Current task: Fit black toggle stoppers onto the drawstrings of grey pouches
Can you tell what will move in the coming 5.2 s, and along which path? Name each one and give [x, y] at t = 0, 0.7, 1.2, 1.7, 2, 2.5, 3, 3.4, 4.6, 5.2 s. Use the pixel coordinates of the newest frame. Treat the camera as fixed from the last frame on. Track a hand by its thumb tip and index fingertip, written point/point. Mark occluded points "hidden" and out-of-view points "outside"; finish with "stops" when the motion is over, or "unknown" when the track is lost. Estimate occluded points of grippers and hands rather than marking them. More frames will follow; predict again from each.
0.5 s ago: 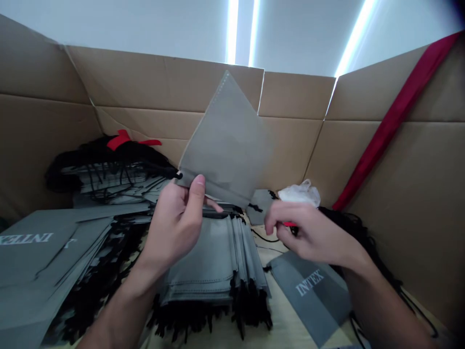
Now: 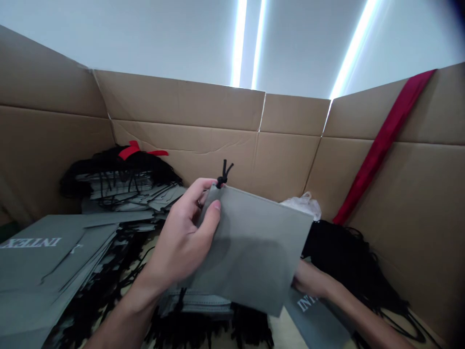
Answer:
plain grey drawstring pouch: [251, 247] [238, 253] [236, 263] [238, 265] [234, 269] [238, 276] [222, 282] [228, 275] [233, 274] [228, 287]
grey drawstring pouch with INTEX logo: [320, 297] [331, 276] [264, 256] [263, 250] [264, 256] [265, 264] [265, 277] [263, 268] [268, 267] [264, 276]
left hand: [220, 200]/[224, 192] [226, 206]/[229, 199] [240, 214]/[239, 206] [235, 220]/[245, 215] [235, 225]/[248, 220] [237, 235]/[241, 233] [236, 242]/[242, 237] [238, 231]/[240, 231] [236, 230]/[243, 232] [234, 242]/[239, 245]

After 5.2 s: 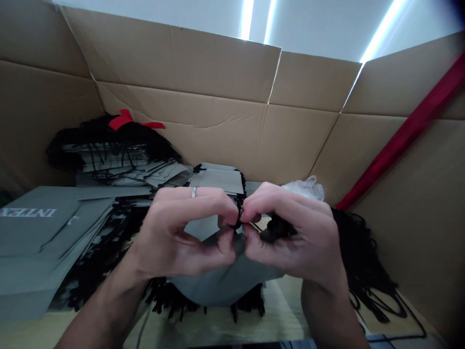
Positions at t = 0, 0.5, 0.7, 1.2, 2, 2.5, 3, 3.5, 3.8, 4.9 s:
plain grey drawstring pouch: [222, 275] [231, 266] [233, 265] [226, 270] [227, 265] [221, 255] [223, 257] [217, 262] [221, 256] [215, 270]
grey drawstring pouch with INTEX logo: [265, 269] [269, 260] [275, 267] [266, 266] [265, 263] [262, 250] [271, 276] [261, 271] [272, 274] [269, 274]
left hand: [232, 226]/[237, 231] [234, 213]/[243, 219] [238, 215]/[239, 228] [236, 216]/[243, 227] [235, 219]/[244, 223] [246, 217]/[250, 191] [242, 212]/[254, 202] [239, 210]/[248, 202] [242, 214]/[241, 198] [238, 223]/[239, 223]
right hand: [252, 227]/[247, 229] [252, 212]/[247, 210] [251, 213]/[245, 215] [251, 218]/[249, 216] [251, 216]/[250, 216] [255, 207]/[256, 204] [253, 203]/[257, 204] [254, 200]/[258, 201] [242, 217]/[248, 196] [239, 227]/[245, 209]

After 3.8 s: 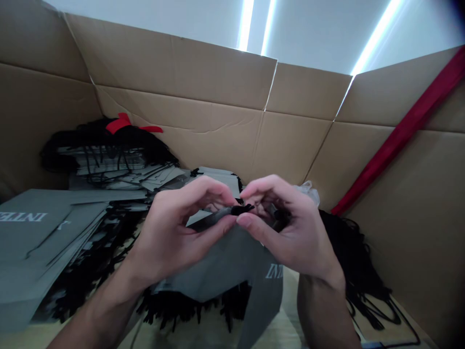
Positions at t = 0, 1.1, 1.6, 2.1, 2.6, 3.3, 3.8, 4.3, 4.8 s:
plain grey drawstring pouch: [214, 264] [207, 278] [200, 289] [180, 308] [194, 298] [194, 305] [186, 303] [178, 297] [204, 280]
grey drawstring pouch with INTEX logo: [264, 281] [261, 281] [255, 281] [252, 279] [252, 266] [249, 268] [248, 283] [243, 264] [251, 252]
left hand: [236, 221]/[235, 205] [232, 230]/[233, 230] [234, 234]/[229, 248] [227, 218]/[207, 245] [229, 212]/[222, 236] [235, 220]/[228, 239] [230, 216]/[213, 244] [227, 195]/[207, 220] [237, 211]/[237, 216]
right hand: [236, 224]/[242, 203] [233, 234]/[239, 216] [230, 246]/[228, 228] [227, 242]/[230, 213] [236, 215]/[245, 210] [222, 238]/[231, 220] [231, 237]/[238, 213] [229, 207]/[233, 199] [239, 201]/[238, 205]

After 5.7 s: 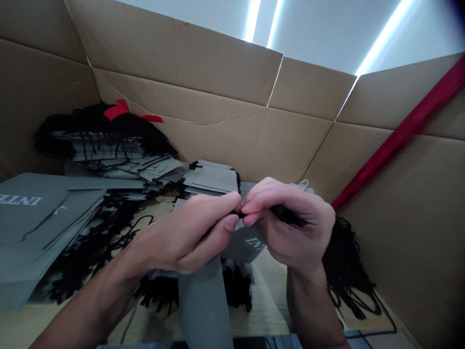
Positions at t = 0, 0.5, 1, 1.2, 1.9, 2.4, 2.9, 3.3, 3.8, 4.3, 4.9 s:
plain grey drawstring pouch: [203, 296] [199, 285] [194, 291] [208, 295] [209, 303] [218, 309] [196, 288] [211, 264] [207, 258] [208, 251] [196, 278]
grey drawstring pouch with INTEX logo: [247, 244] [266, 254] [262, 257] [266, 270] [276, 281] [283, 283] [302, 265] [277, 250] [269, 260] [254, 239] [257, 261]
left hand: [236, 222]/[232, 236] [233, 201]/[233, 217] [242, 218]/[238, 233] [246, 226]/[235, 245] [254, 229]/[246, 249] [251, 224]/[244, 246] [233, 195]/[234, 201] [232, 188]/[231, 200] [231, 185]/[231, 194] [230, 184]/[230, 193] [238, 202]/[237, 205]
right hand: [244, 206]/[244, 220] [248, 211]/[257, 191] [238, 226]/[241, 218] [240, 243]/[249, 228] [242, 249]/[252, 228] [261, 235]/[255, 216] [314, 177]/[299, 202] [268, 191]/[258, 184] [252, 202]/[274, 197] [249, 202]/[253, 212] [234, 218]/[256, 207]

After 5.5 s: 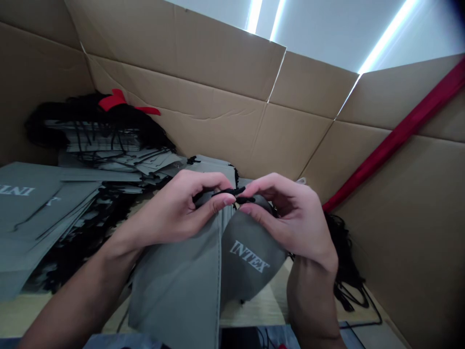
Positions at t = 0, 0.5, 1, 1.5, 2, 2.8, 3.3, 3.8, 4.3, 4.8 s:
plain grey drawstring pouch: [180, 281] [186, 252] [183, 245] [204, 272] [231, 248] [230, 273] [230, 276] [230, 275] [222, 300] [224, 261]
grey drawstring pouch with INTEX logo: [249, 256] [254, 245] [250, 242] [258, 241] [275, 209] [264, 254] [264, 255] [264, 260] [268, 224] [275, 220]
left hand: [234, 199]/[233, 205] [225, 194]/[232, 196] [226, 192]/[229, 197] [233, 192]/[237, 198] [234, 196]/[244, 201] [232, 224]/[234, 225] [230, 221]/[234, 224] [230, 227]/[234, 232] [230, 228]/[230, 228] [238, 214]/[234, 227]
right hand: [238, 210]/[244, 199] [247, 211]/[257, 198] [243, 211]/[259, 197] [237, 207]/[248, 199] [252, 199]/[245, 197] [244, 221]/[243, 217] [247, 223]/[246, 220] [244, 227]/[242, 223] [245, 228]/[246, 224] [242, 218]/[247, 194]

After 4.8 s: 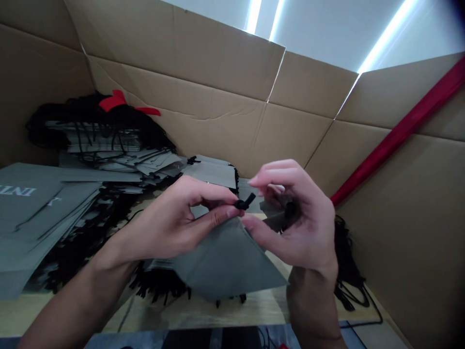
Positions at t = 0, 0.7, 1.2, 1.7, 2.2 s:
plain grey drawstring pouch: [224, 260] [194, 296] [189, 291] [202, 271] [203, 288]
grey drawstring pouch with INTEX logo: [275, 218] [252, 275] [255, 259] [253, 252] [254, 263]
left hand: [237, 213]/[234, 226] [242, 242]/[235, 257] [230, 205]/[226, 222] [243, 212]/[234, 216] [233, 212]/[224, 229]
right hand: [242, 217]/[246, 193] [244, 254]/[245, 226] [238, 219]/[242, 201] [236, 212]/[244, 206] [236, 224]/[245, 214]

